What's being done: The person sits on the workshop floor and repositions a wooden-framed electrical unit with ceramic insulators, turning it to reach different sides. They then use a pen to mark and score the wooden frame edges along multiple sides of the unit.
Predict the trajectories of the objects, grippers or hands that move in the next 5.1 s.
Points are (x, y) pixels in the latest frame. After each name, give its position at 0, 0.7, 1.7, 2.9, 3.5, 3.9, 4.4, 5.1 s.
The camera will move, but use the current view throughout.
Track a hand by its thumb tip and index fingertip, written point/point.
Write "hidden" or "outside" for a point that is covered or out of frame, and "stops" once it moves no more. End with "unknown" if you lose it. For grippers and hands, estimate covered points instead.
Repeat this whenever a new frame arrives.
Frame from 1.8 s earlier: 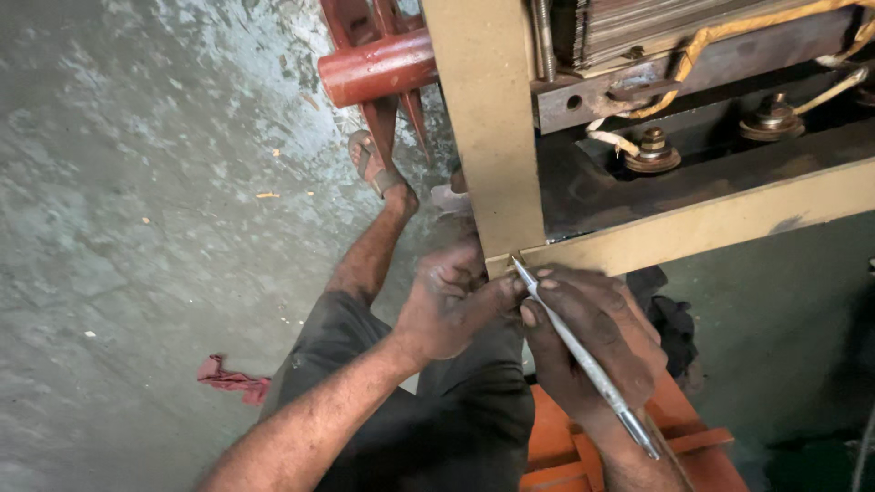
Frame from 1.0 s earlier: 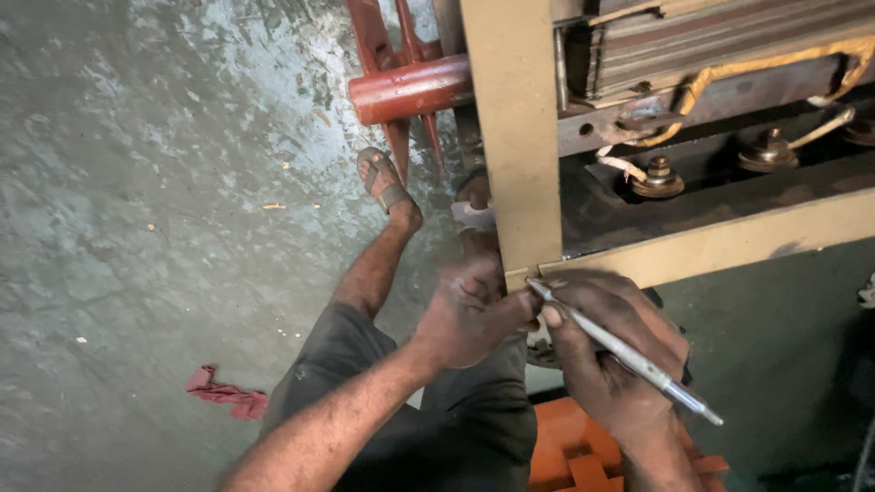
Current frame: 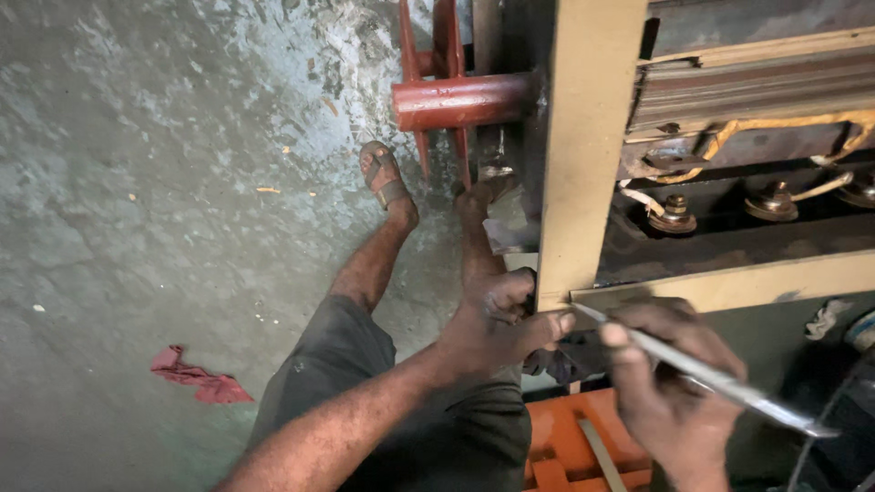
silver pen: (700, 370) (692, 333) (668, 346) (649, 423) (494, 396) (464, 377) (365, 348) (478, 311)
left hand: (563, 321)/(568, 313) (570, 322)/(576, 306) (570, 326)/(570, 311) (542, 324)/(546, 308) (398, 298)/(395, 267) outside (585, 21)/outside (562, 17)/outside
right hand: (613, 326)/(620, 317) (600, 302)/(612, 298) (585, 308)/(597, 299) (635, 413)/(633, 397) (503, 401)/(499, 394) (453, 357)/(448, 349) (343, 310)/(347, 300) (519, 221)/(524, 209)

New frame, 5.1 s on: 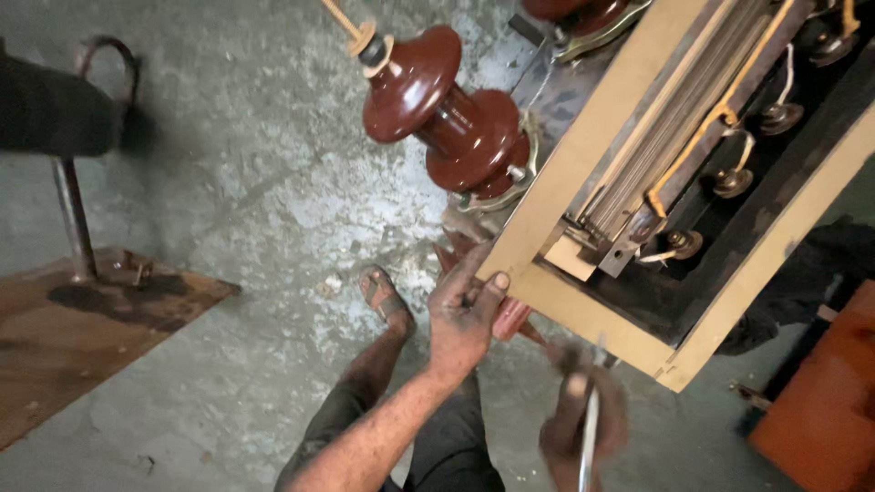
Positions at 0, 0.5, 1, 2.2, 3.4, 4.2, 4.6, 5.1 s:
silver pen: (591, 426) (594, 265) (595, 266) (601, 272) (541, 340) (538, 339) (559, 329) (533, 340)
left hand: (504, 278)/(495, 244) (498, 282)/(489, 247) (496, 291)/(485, 258) (488, 285)/(475, 257) (491, 288)/(480, 257) stops
right hand: (569, 374)/(567, 359) (571, 237)/(587, 215) (571, 237)/(583, 221) (585, 242)/(601, 219) (517, 313)/(528, 297) (514, 307)/(519, 290) (519, 311)/(525, 292) (511, 312)/(521, 290)

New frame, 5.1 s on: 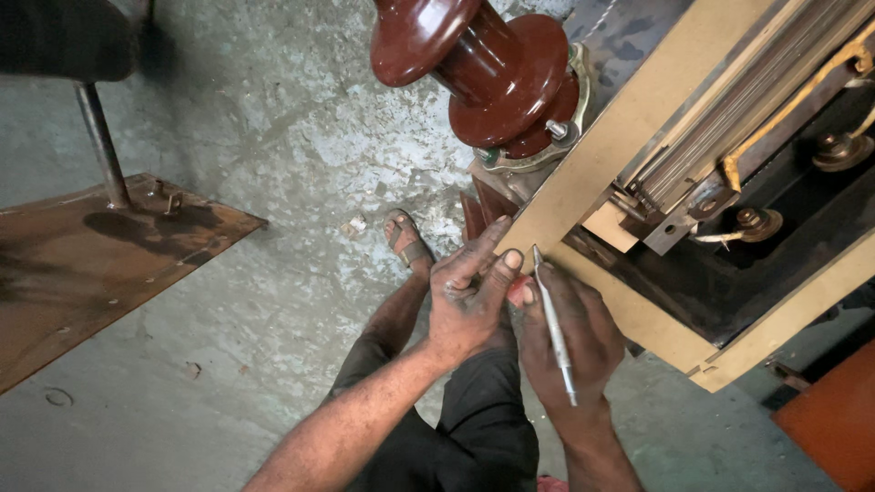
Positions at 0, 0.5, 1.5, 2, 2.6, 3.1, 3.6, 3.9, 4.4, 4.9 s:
silver pen: (554, 325) (605, 295) (613, 311) (620, 317) (543, 355) (575, 367) (554, 359) (534, 385) (571, 349) (561, 347)
left hand: (515, 262)/(507, 222) (515, 264)/(505, 226) (515, 267)/(503, 227) (515, 265)/(505, 226) (513, 266)/(501, 227) (506, 268)/(493, 227) (502, 268)/(490, 226) (507, 267)/(497, 228) (516, 263)/(505, 222) (515, 265)/(501, 222)
right hand: (532, 290)/(546, 267) (554, 279)/(555, 262) (560, 286)/(564, 270) (566, 290)/(571, 274) (525, 316)/(539, 297) (550, 325)/(561, 306) (530, 318)/(553, 301) (514, 333)/(529, 320) (546, 307)/(561, 294) (540, 304)/(551, 292)

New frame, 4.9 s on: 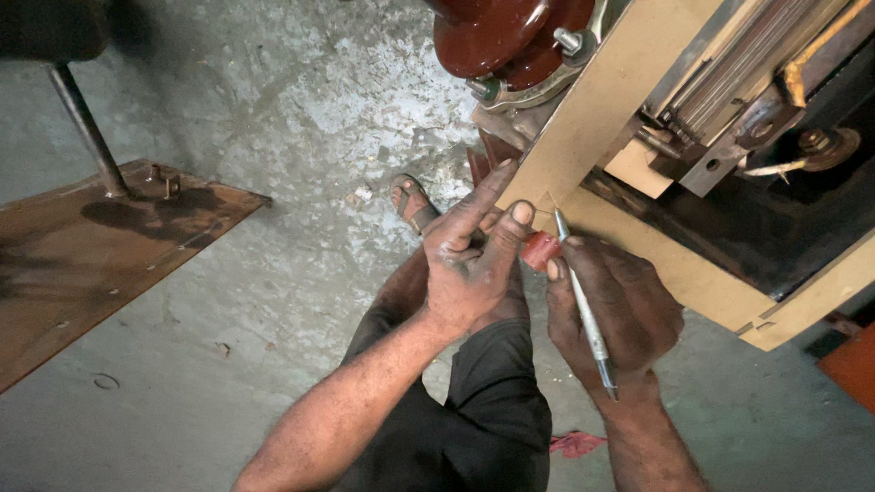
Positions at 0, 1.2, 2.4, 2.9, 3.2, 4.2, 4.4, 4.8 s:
silver pen: (585, 305) (572, 291) (652, 267) (717, 257) (657, 266) (589, 380) (601, 357) (585, 314)
left hand: (526, 214)/(507, 165) (524, 218)/(504, 167) (519, 219)/(505, 177) (514, 221)/(494, 177) (506, 226)/(490, 180) (488, 226)/(479, 182) (493, 226)/(486, 184) (503, 221)/(491, 174)
right hand: (557, 257)/(570, 242) (542, 247)/(561, 227) (582, 236)/(596, 217) (638, 217)/(652, 200) (587, 243)/(597, 223) (559, 328)/(579, 321) (576, 312)/(597, 300) (563, 264)/(583, 249)

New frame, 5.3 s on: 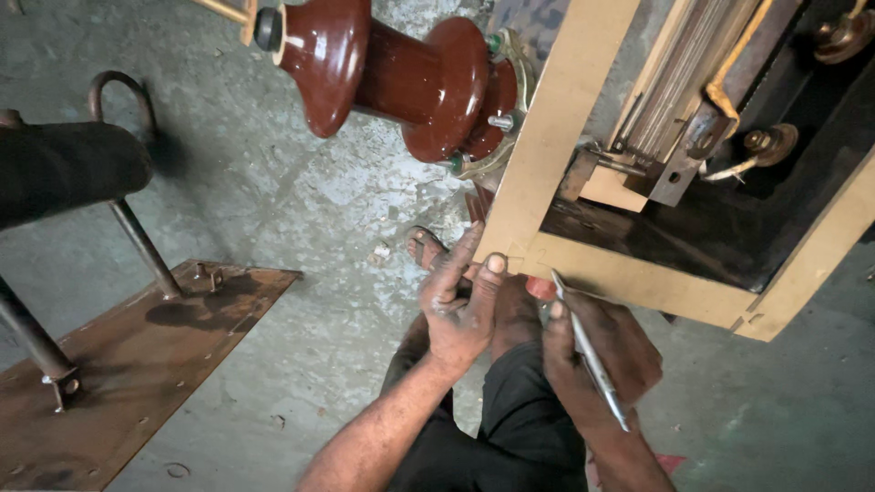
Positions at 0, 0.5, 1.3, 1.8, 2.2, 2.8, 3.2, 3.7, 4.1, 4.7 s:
silver pen: (589, 351) (561, 300) (679, 445) (746, 383) (779, 415) (823, 441) (842, 457) outside outside outside
left hand: (497, 263)/(478, 229) (497, 261)/(481, 227) (486, 283)/(440, 235) (615, 361)/(605, 340) (612, 360)/(605, 348) (638, 378)/(631, 366) (677, 413)/(668, 404) (851, 310)/(826, 302) outside outside
right hand: (562, 300)/(565, 282) (532, 257)/(541, 242) (654, 385)/(668, 379) (719, 339)/(736, 334) (740, 360)/(759, 353) (781, 387)/(796, 377) (819, 425)/(824, 413) outside outside outside

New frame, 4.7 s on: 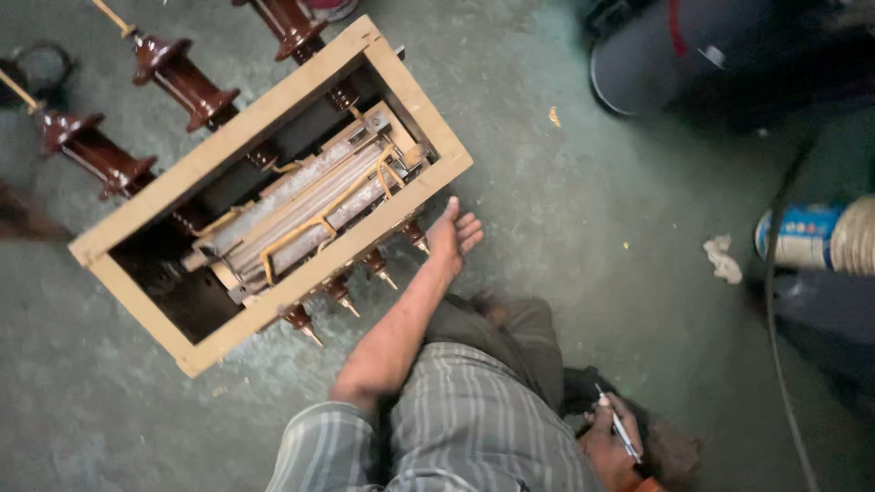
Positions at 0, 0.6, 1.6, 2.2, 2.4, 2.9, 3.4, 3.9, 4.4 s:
silver pen: (618, 425) (748, 168) outside outside outside outside outside outside (458, 93)
left hand: (453, 200)/(462, 208) (429, 178)/(435, 182) (438, 185)/(446, 196) (435, 184)/(441, 194) (433, 178)/(438, 192) (435, 174)/(443, 188) (446, 180)/(452, 195) (439, 169)/(445, 180) (452, 153)/(446, 158)
right hand: (603, 403)/(604, 395) (719, 165)/(716, 159) outside outside outside outside outside (411, 7)/(402, 8) (459, 117)/(450, 117)

